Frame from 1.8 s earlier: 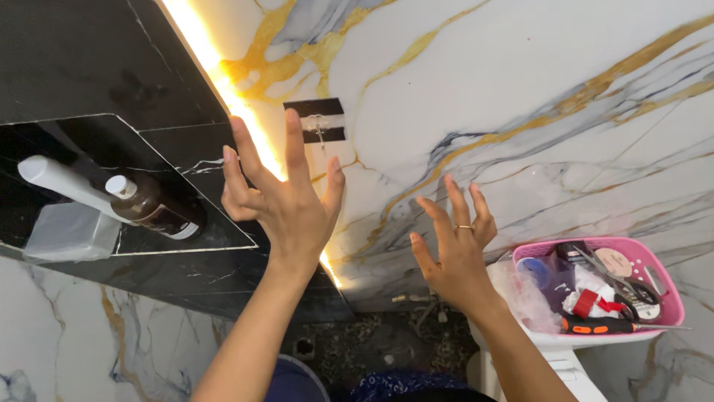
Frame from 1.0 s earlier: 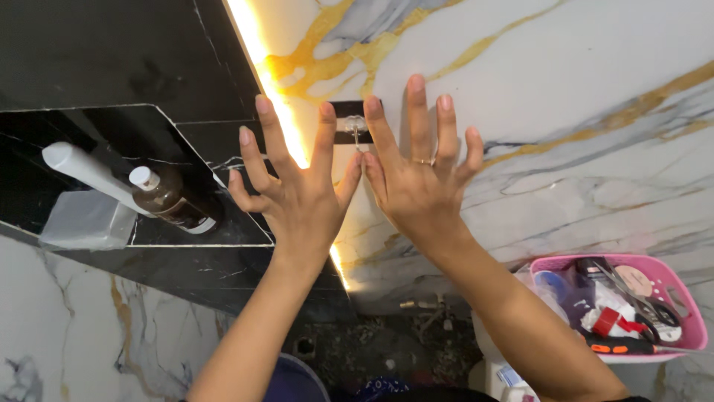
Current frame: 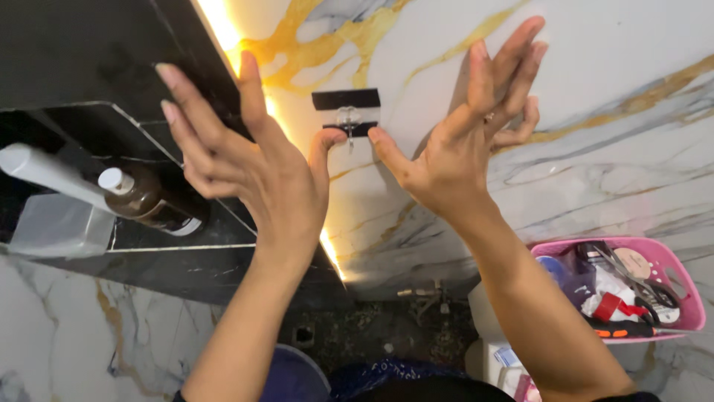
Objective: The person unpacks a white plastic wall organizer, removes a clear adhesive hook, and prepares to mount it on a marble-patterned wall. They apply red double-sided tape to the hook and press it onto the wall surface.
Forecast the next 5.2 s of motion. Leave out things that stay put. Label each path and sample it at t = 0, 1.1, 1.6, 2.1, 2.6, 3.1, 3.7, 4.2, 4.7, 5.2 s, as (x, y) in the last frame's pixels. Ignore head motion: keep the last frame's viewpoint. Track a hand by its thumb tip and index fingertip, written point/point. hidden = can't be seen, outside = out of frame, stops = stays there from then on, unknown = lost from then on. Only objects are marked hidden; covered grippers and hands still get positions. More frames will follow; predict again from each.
left hand: (340, 122)/(246, 69) (332, 121)/(268, 99) (360, 162)/(330, 122) (394, 168)/(352, 113) (397, 149)/(311, 97) (373, 163)/(357, 186) (528, 323)/(502, 245) (429, 291)/(391, 234) (276, 313)/(214, 294) (325, 293)/(290, 255)
right hand: (392, 142)/(482, 62) (381, 131)/(472, 61) (404, 192)/(447, 133) (438, 229)/(482, 181) (513, 268)/(565, 232) (642, 397)/(707, 389) outside (633, 338)/(654, 317) (514, 256)/(517, 232) (604, 304)/(613, 283)

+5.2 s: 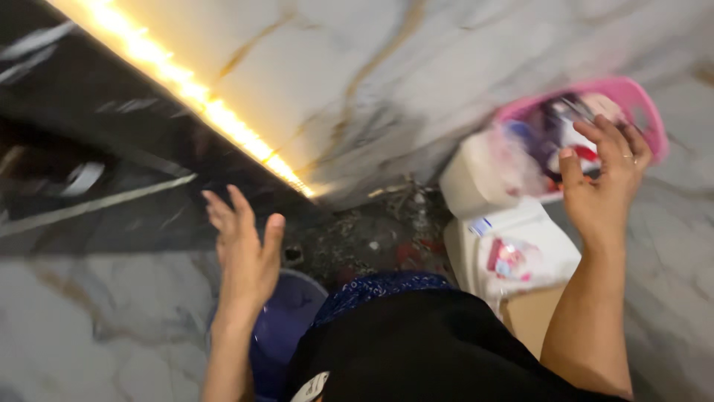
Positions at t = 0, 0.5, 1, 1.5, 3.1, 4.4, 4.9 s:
white and gray plastic wall organizer: outside outside outside outside outside outside (153, 262)
clear plastic wrapper: outside outside outside outside outside outside (148, 258)
left hand: (279, 217)/(228, 185) (481, 228)/(474, 160) (488, 213)/(486, 144) (460, 199)/(447, 133) (244, 96)/(193, 52) outside (147, 295)/(120, 251)
right hand: (567, 158)/(577, 133) outside outside outside unknown

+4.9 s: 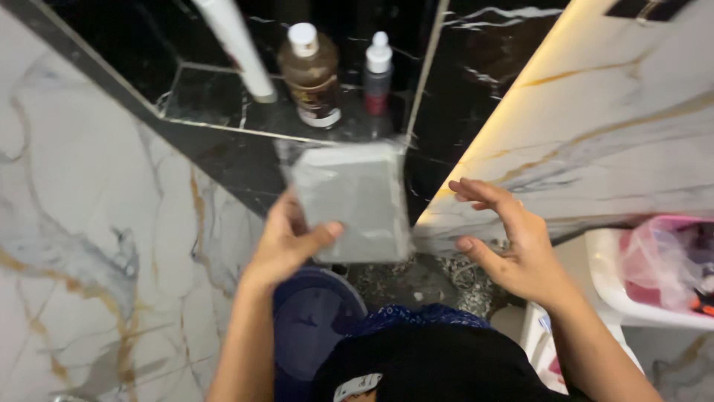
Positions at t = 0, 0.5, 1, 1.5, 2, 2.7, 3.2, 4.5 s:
white and gray plastic wall organizer: (350, 203) (565, 212) (667, 273) (628, 321) outside outside outside outside
clear plastic wrapper: (348, 199) (568, 209) (666, 247) (587, 270) (678, 240) outside outside outside
left hand: (337, 228)/(324, 183) (507, 253)/(502, 196) (573, 292)/(599, 244) (553, 313)/(581, 274) (635, 275)/(637, 237) (707, 288)/(685, 280) outside/(710, 250) outside/(690, 182)
right hand: (458, 240)/(467, 181) (590, 232)/(590, 199) (688, 243)/(689, 243) (579, 248)/(581, 252) outside/(691, 226) outside outside outside

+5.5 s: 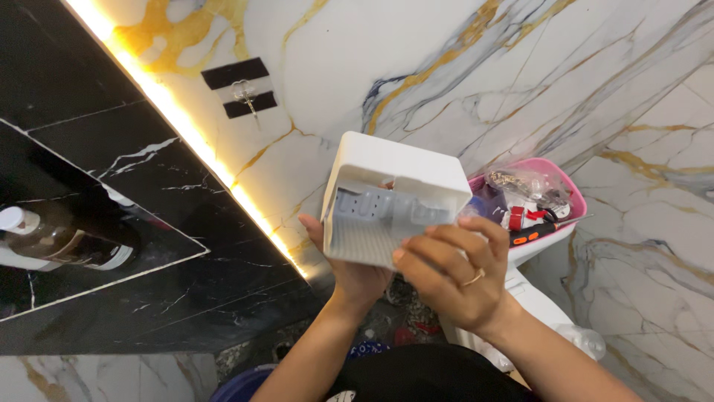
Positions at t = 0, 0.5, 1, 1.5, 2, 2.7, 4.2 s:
white and gray plastic wall organizer: (395, 201) (381, 219) (398, 218) (402, 217) (384, 218) (376, 216) (264, 271)
clear square adhesive mount: (424, 216) (402, 230) (409, 236) (411, 232) (402, 225) (461, 199) (339, 188)
left hand: (302, 219)/(374, 180) (293, 230)/(365, 192) (318, 225)/(389, 200) (326, 220)/(392, 198) (314, 231)/(354, 201) (301, 228)/(353, 197) (179, 313)/(241, 255)
right hand: (407, 254)/(401, 254) (450, 263)/(426, 254) (451, 244)/(425, 229) (437, 247)/(420, 227) (399, 258)/(400, 213) (471, 189)/(461, 179) (355, 199)/(350, 192)

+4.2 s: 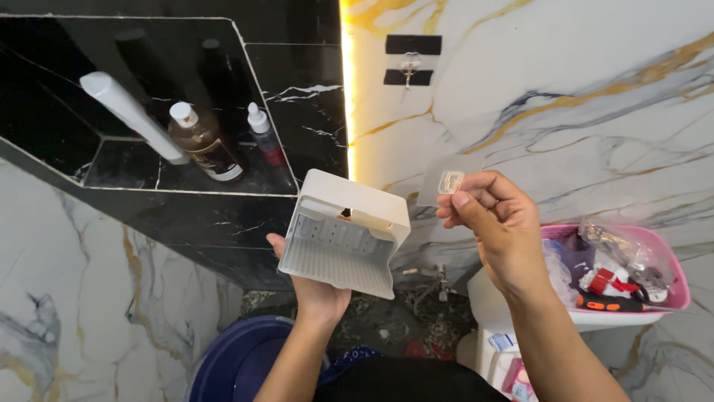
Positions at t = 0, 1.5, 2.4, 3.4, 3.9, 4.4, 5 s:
white and gray plastic wall organizer: (346, 232) (352, 242) (358, 252) (402, 111) (414, 115) (407, 122) (410, 106)
clear square adhesive mount: (450, 182) (373, 234) (449, 223) (482, 143) (482, 131) (491, 162) (486, 154)
left hand: (269, 239)/(330, 211) (361, 193)/(405, 197) (359, 196)/(412, 203) (333, 140)/(383, 107) (337, 141)/(375, 110) (371, 188)/(350, 172) (392, 152)/(351, 113)
right hand: (462, 197)/(459, 190) (409, 260)/(390, 243) (464, 228)/(472, 221) (458, 145)/(468, 111) (466, 115)/(461, 98) (470, 157)/(490, 123) (441, 151)/(488, 107)

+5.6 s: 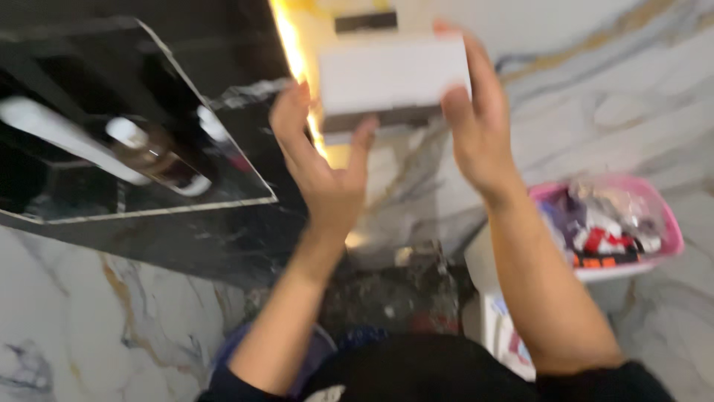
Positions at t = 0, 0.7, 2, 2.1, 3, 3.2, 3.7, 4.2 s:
white and gray plastic wall organizer: (393, 85) (364, 191) (249, 350) (244, 347) (272, 365) (275, 369) (279, 401) (283, 384)
blue-purple plastic bucket: (273, 363) (273, 363) (273, 363) (273, 363) (265, 401) outside outside outside
left hand: (373, 118)/(309, 89) (344, 227)/(299, 182) (235, 375)/(233, 366) (230, 367)/(231, 358) (258, 381)/(267, 376) (263, 391)/(273, 383) outside outside
right hand: (453, 91)/(454, 31) (396, 200)/(405, 149) (343, 277)/(339, 262) (331, 282)/(328, 270) (312, 359)/(322, 355) (330, 382)/(340, 374) outside (319, 394)/(326, 378)

